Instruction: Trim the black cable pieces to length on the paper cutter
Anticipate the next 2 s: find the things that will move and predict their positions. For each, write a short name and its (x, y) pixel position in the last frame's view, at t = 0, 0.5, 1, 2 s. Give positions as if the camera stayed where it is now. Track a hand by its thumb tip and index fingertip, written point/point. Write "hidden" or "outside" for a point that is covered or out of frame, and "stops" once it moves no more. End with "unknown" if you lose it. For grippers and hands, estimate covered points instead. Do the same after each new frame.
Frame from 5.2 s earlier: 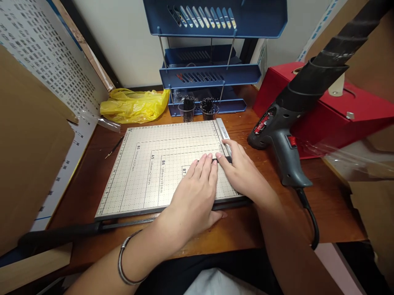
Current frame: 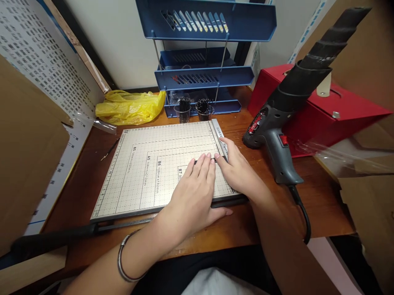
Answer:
right hand: (218, 152)/(219, 139) (217, 152)/(218, 139) (221, 151)/(219, 139) (292, 134)/(292, 129)

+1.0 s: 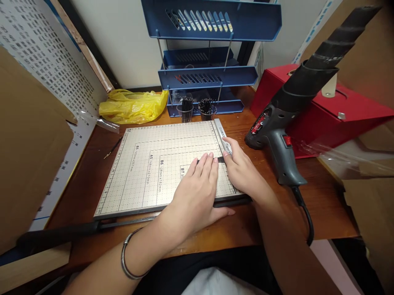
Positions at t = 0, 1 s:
right hand: (224, 151)/(221, 139) (296, 134)/(296, 130)

